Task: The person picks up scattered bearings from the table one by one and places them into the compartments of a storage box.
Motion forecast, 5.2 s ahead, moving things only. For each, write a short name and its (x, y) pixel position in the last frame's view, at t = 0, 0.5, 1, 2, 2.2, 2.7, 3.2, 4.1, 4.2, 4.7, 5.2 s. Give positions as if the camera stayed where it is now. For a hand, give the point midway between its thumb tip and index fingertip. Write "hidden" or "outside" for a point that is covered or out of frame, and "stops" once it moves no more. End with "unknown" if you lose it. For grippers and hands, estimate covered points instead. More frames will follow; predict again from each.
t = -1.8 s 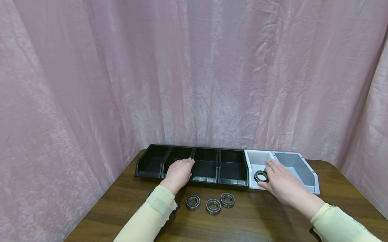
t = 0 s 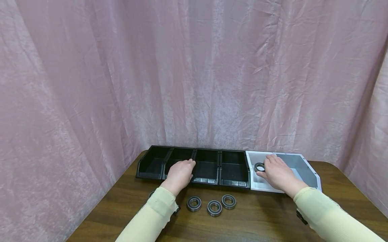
steel ball bearing: (260, 167) (259, 167) (260, 169) (259, 173) (259, 173) (259, 175) stops
right hand: (259, 168) (259, 168) (260, 170) (258, 171) (258, 172) (258, 174) (258, 177) (258, 179) (258, 179) (258, 179) (257, 176)

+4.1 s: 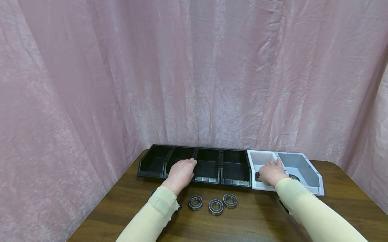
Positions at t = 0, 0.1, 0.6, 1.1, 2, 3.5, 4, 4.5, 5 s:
right hand: (259, 178) (259, 178) (260, 179) (258, 176) (257, 169) (236, 187) (231, 193) (229, 199) (229, 201)

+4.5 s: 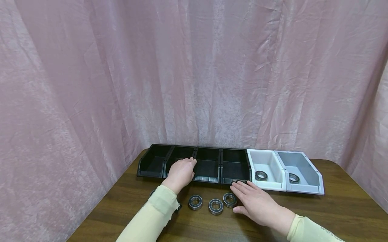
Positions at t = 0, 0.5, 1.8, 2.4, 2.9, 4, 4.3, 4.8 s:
steel ball bearing: (230, 200) (230, 200) (230, 199) (232, 201) (235, 194) (238, 164) (235, 162) (233, 164)
right hand: (229, 198) (229, 201) (227, 200) (228, 202) (232, 194) (236, 166) (234, 166) (232, 166)

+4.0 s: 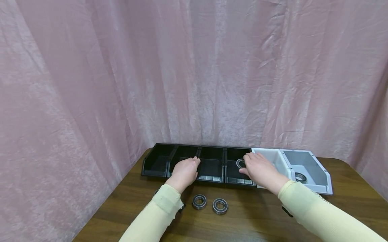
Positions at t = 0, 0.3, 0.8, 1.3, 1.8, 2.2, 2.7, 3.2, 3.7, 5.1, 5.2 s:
steel ball bearing: (242, 163) (239, 161) (238, 163) (237, 167) (236, 169) (236, 170) (237, 170) (252, 175) stops
black, white and grey compartment storage box: (232, 167) (232, 167) (232, 167) (232, 167) (232, 167) (232, 167) (232, 167) (232, 167) (232, 167) (241, 169) (242, 170)
left hand: (197, 167) (197, 167) (196, 166) (196, 166) (196, 166) (196, 166) (196, 166) (196, 166) (196, 166) (204, 167) (205, 168)
right hand: (240, 166) (238, 166) (236, 165) (234, 167) (234, 169) (234, 173) (234, 172) (239, 166) (244, 168) (257, 174) (258, 175)

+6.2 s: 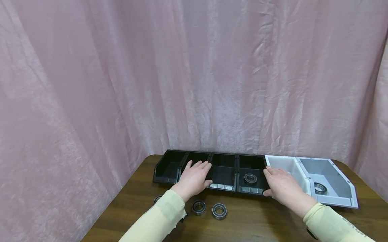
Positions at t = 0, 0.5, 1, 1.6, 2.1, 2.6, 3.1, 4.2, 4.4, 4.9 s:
left hand: (210, 173) (218, 185) (221, 202) (220, 209) (219, 213) stops

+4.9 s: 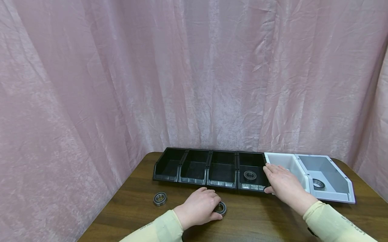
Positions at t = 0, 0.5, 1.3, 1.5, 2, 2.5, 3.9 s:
steel ball bearing: (219, 209) (220, 204) (220, 183) (221, 180) (220, 173) (222, 170) (225, 169)
left hand: (218, 211) (219, 206) (220, 184) (220, 181) (220, 174) (221, 170) (224, 168)

